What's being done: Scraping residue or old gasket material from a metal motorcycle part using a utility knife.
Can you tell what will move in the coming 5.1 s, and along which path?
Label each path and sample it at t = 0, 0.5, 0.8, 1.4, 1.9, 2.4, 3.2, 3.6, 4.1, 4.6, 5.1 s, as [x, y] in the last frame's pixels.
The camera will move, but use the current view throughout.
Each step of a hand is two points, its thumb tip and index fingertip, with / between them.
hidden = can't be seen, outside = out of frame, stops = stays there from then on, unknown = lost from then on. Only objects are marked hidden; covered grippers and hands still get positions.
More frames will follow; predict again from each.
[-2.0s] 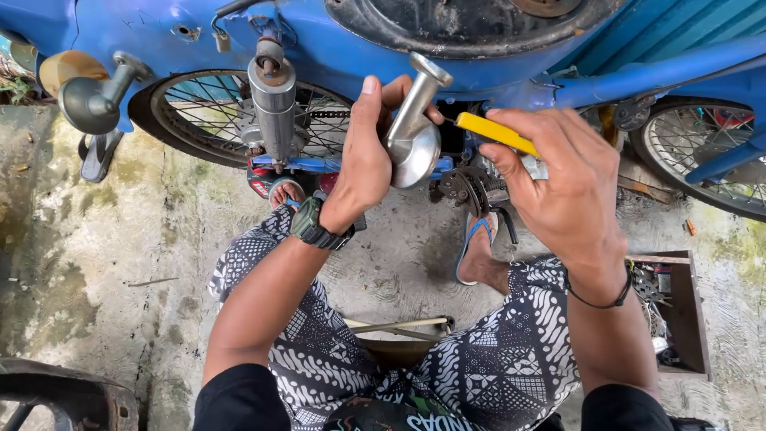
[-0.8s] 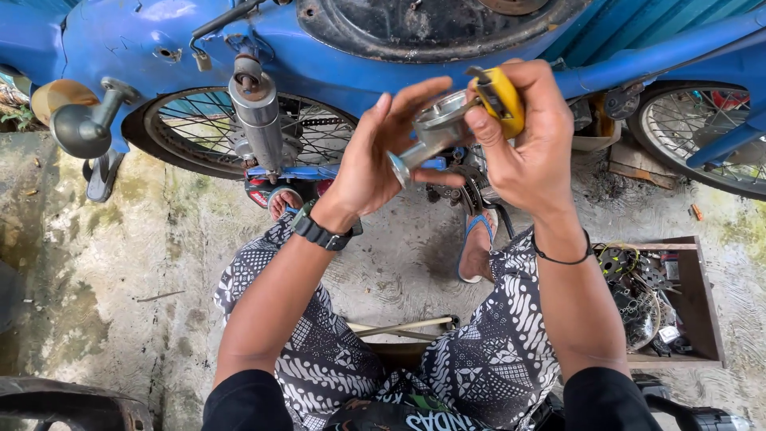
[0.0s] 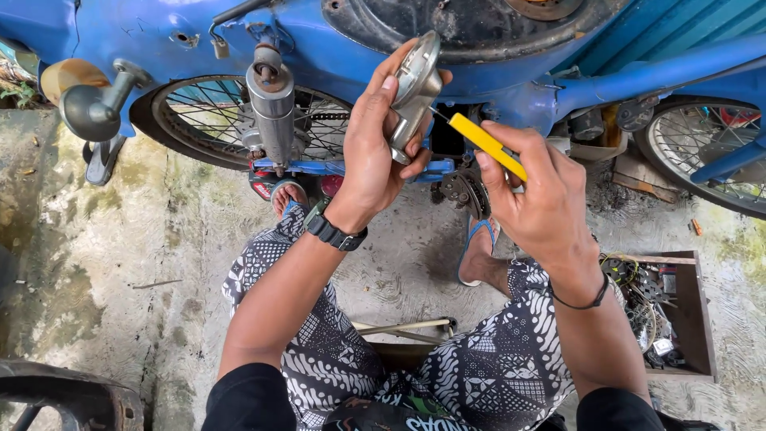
silver metal turn signal housing: [414, 91] [409, 95] [408, 97] [404, 100] [406, 102] [408, 106] [407, 106] [406, 107] [404, 110] [403, 110] [399, 114]
yellow utility knife: [486, 144] [479, 147] [470, 153] [468, 158] [469, 159] [480, 155] [482, 153] [471, 159] stops
left hand: [394, 80]/[416, 41] [391, 90]/[409, 49] [388, 90]/[409, 48] [385, 90]/[412, 51] [386, 93]/[414, 54] [388, 95]/[416, 57] [388, 95]/[419, 60] [385, 97]/[421, 61] [382, 98]/[416, 65] [381, 101]/[412, 66] [380, 105]/[410, 70]
right hand: [485, 157]/[491, 128] [479, 155]/[481, 129] [469, 162]/[473, 133] [468, 165]/[470, 139] [468, 167]/[473, 143] [473, 162]/[477, 138] [473, 157]/[474, 126] [465, 163]/[464, 132] [461, 167]/[463, 134] [466, 166]/[471, 131] [466, 161]/[468, 132]

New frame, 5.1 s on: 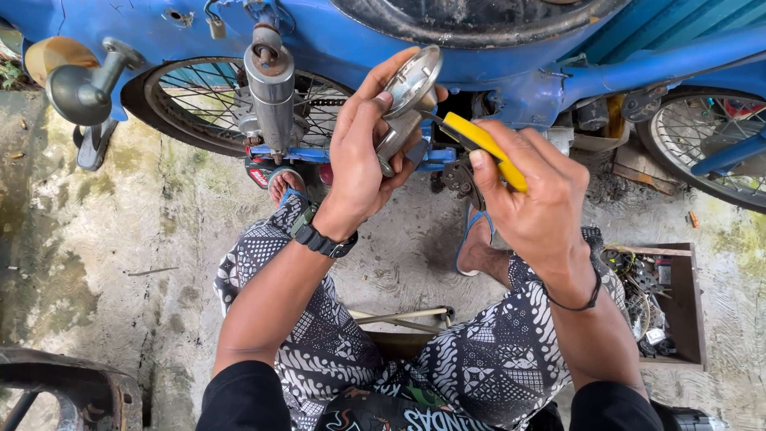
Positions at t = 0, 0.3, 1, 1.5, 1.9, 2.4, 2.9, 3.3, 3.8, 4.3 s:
silver metal turn signal housing: [407, 102] [405, 101] [404, 104] [407, 106] [395, 99] [390, 101] stops
yellow utility knife: [483, 148] [471, 155] [474, 157] [476, 155] [448, 162] [439, 168] [436, 170] [442, 162] [436, 167] [429, 171]
left hand: [388, 92]/[420, 55] [383, 91]/[416, 53] [384, 95]/[419, 57] [385, 95]/[416, 58] [374, 96]/[397, 55] [369, 104]/[388, 55] stops
right hand: [476, 153]/[478, 122] [462, 166]/[463, 132] [463, 164]/[469, 131] [470, 161]/[473, 128] [446, 172]/[443, 135] [440, 176]/[431, 136] [436, 175]/[429, 136] [441, 166]/[437, 127] [437, 171]/[431, 134] [430, 177]/[424, 139]

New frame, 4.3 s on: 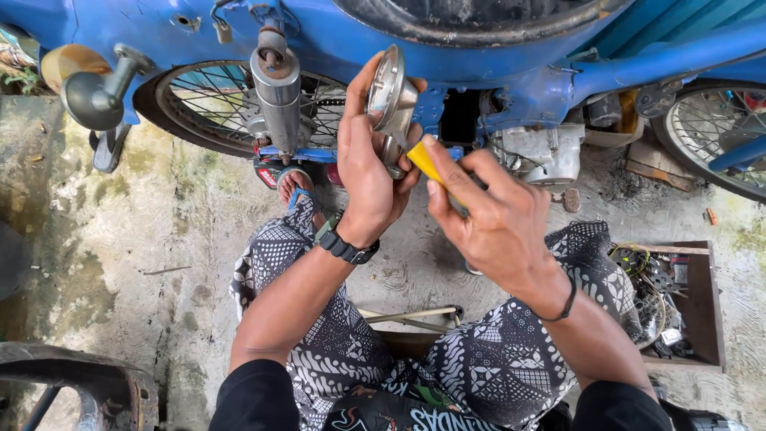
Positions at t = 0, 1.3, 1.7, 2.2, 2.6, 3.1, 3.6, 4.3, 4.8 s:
silver metal turn signal housing: [393, 104] [390, 107] [382, 106] [384, 109] [380, 109] [377, 112] [381, 111] [385, 111] [389, 109]
left hand: [371, 105]/[388, 59] [370, 107]/[382, 59] [364, 108]/[377, 57] [364, 110]/[378, 58] [355, 104]/[378, 60] [352, 105]/[377, 64] [358, 107]/[381, 64] [361, 107]/[382, 62] [364, 101]/[392, 63]
right hand: [436, 178]/[429, 141] [439, 180]/[431, 141] [433, 177]/[425, 142] [431, 180]/[433, 141] [430, 179]/[427, 141] [426, 181]/[418, 143] [425, 180]/[426, 140] [436, 169]/[434, 129] [448, 165]/[435, 125]

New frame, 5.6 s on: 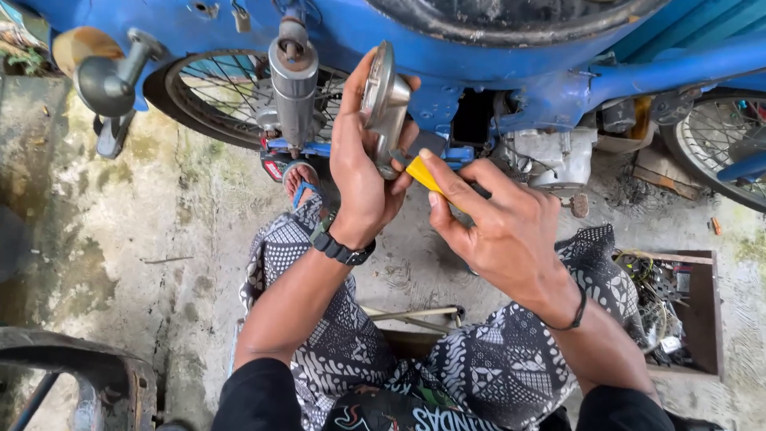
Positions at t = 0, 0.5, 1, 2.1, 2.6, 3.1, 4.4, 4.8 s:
silver metal turn signal housing: [387, 103] [405, 105] [407, 115] [397, 114] [399, 115] [400, 114] [397, 118] [396, 119]
yellow utility knife: [434, 183] [464, 163] [474, 155] [452, 154] [455, 153] [456, 153] [454, 154] [449, 161]
left hand: [361, 99]/[382, 53] [386, 106]/[402, 56] [398, 118]/[408, 90] [383, 104]/[390, 85] [386, 107]/[400, 93] [389, 105]/[404, 104] stops
right hand: [437, 189]/[423, 153] [462, 167]/[453, 129] [462, 158]/[465, 139] [423, 141]/[441, 138] [429, 143]/[441, 133] [432, 144]/[440, 139] [430, 143]/[436, 130] [420, 157]/[434, 138]

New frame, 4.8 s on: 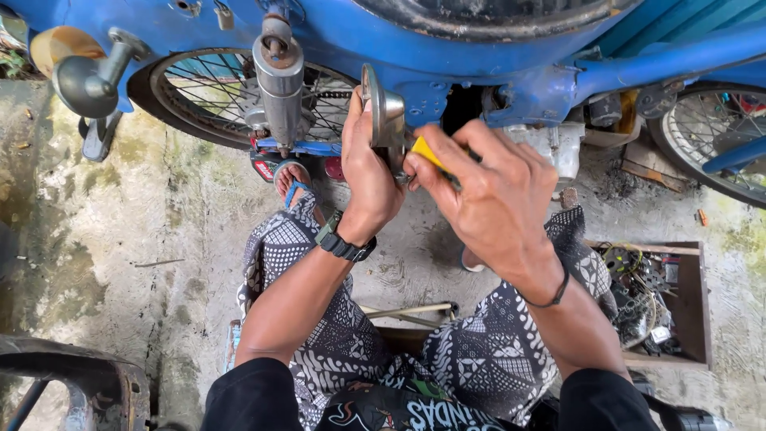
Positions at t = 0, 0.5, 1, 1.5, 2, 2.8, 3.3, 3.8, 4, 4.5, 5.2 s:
silver metal turn signal housing: [384, 116] [378, 114] [372, 112] [385, 107] [398, 106] [404, 129] [412, 138] [417, 130] [413, 133] [397, 137] [446, 309]
yellow utility knife: [437, 157] [437, 157] [431, 157] [476, 107] [478, 119] [486, 126] [480, 130] [483, 109] [486, 110] [458, 133] [503, 303]
left hand: [372, 105]/[389, 96] [362, 107]/[355, 72] [360, 101]/[379, 107] [380, 99]/[413, 109] [370, 77]/[419, 60] [365, 85]/[442, 88] [376, 95]/[444, 100] [386, 98]/[428, 87] [376, 90]/[418, 92] [347, 103]/[397, 101] [385, 331]/[418, 280]
right hand: [408, 153]/[422, 134] [408, 150]/[418, 131] [399, 155]/[412, 132] [456, 94]/[447, 84] [459, 101]/[441, 91] [449, 107]/[456, 107] [441, 108]/[459, 118] [454, 96]/[459, 92] [461, 96]/[455, 93] [427, 123]/[422, 115] [483, 305]/[480, 294]

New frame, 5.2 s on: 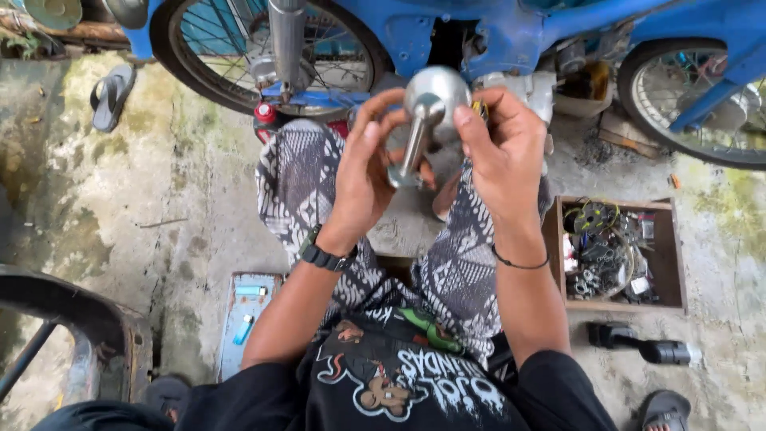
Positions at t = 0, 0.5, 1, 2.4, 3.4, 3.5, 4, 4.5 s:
silver metal turn signal housing: [430, 117] [407, 185] [409, 188] [390, 174] [387, 175] [386, 178] [396, 179] [409, 186]
yellow utility knife: [479, 110] [472, 186] [476, 180] [451, 185] [446, 184] [444, 184] [453, 196] [467, 198]
left hand: [378, 123]/[405, 98] [391, 171]/[413, 162] [389, 161]/[416, 159] [366, 148]/[394, 146] [362, 150]/[391, 146] [362, 153]/[397, 151] [374, 153]/[408, 150] [388, 159]/[410, 157]
right hand: [461, 107]/[459, 113] [451, 200]/[437, 166] [449, 172]/[464, 167] [417, 179]/[437, 189] [419, 179]/[440, 184] [420, 182]/[437, 187] [427, 194]/[447, 197] [440, 195]/[461, 199]

